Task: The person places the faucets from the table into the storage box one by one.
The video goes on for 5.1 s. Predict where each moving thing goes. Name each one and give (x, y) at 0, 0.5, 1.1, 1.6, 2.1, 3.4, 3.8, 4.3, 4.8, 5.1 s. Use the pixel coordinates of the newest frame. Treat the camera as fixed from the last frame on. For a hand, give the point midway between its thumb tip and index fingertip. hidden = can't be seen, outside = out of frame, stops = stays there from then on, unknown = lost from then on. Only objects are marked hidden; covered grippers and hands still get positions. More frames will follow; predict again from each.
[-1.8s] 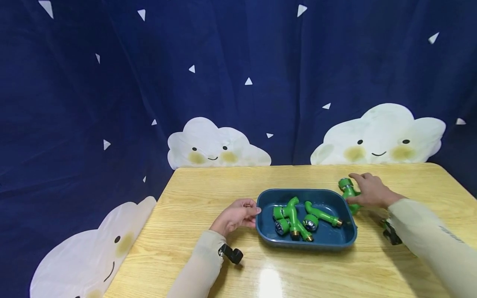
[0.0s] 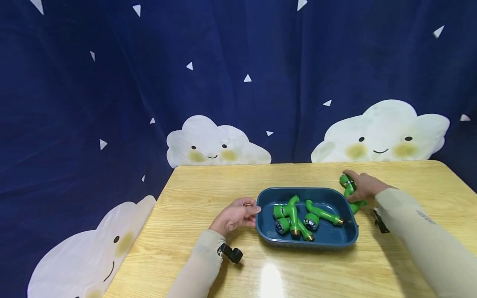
green faucet: (350, 190) (351, 189) (351, 190) (352, 188) (355, 186) (363, 188) (364, 189) (356, 196) (342, 203) (336, 208)
right hand: (348, 187) (347, 187) (348, 188) (347, 186) (349, 185) (355, 187) (355, 188) (348, 196) (336, 207) (329, 211)

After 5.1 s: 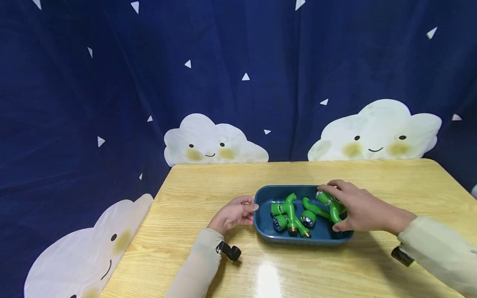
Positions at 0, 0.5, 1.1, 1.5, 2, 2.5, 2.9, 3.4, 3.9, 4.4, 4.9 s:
green faucet: (332, 205) (319, 212) (310, 210) (305, 207) (301, 206) (298, 207) (299, 207) (303, 205) stops
right hand: (326, 208) (313, 214) (305, 213) (301, 210) (298, 206) (296, 207) (298, 207) (307, 206) (322, 190) (341, 185) (357, 188)

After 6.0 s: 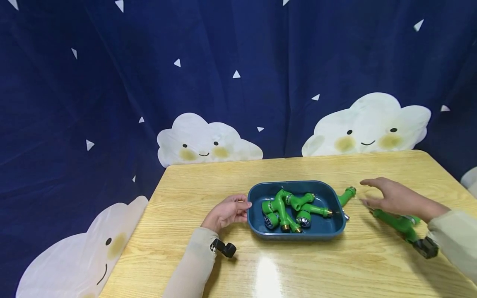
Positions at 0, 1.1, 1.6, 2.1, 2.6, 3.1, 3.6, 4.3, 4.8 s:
green faucet: (401, 224) hidden (398, 222) (392, 218) (389, 214) (388, 215) (385, 213) stops

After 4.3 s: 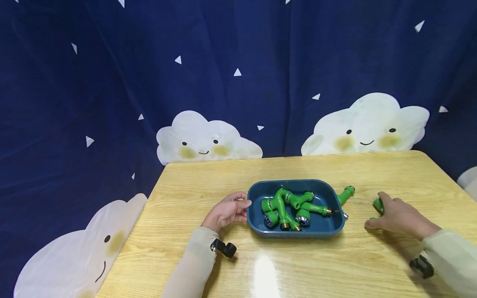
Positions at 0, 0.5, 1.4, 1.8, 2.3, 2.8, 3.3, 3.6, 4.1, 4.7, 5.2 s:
green faucet: (382, 210) (383, 210) (381, 202) (376, 201) (369, 200) (352, 200) (340, 202) (332, 206) (321, 207) (314, 206) (311, 208)
right hand: (375, 207) (376, 208) (372, 200) (365, 198) (356, 197) (341, 199) (329, 203) (322, 206) (313, 206) (308, 204) (305, 207)

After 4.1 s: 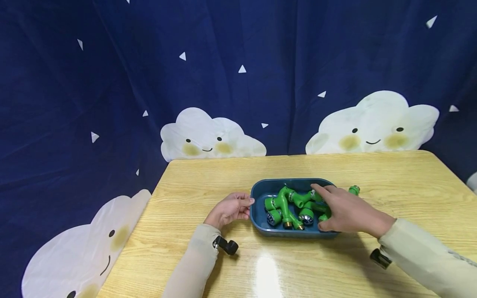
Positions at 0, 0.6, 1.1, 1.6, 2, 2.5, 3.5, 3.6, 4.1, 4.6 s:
green faucet: (324, 207) (318, 205) (314, 207) (317, 207) (322, 206) stops
right hand: (316, 206) (311, 203) (308, 206) (309, 207) (326, 184) (348, 178) (344, 202) (345, 202) (360, 199) (362, 197)

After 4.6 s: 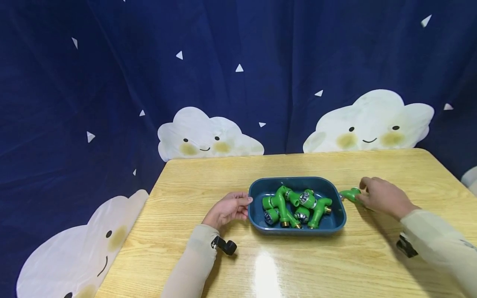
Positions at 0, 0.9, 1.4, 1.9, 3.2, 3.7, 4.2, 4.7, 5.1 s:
green faucet: (354, 195) (348, 196) (352, 196) hidden (355, 175) (349, 174) (327, 177) (305, 183) (289, 195)
right hand: (359, 195) (351, 198) (352, 201) unknown

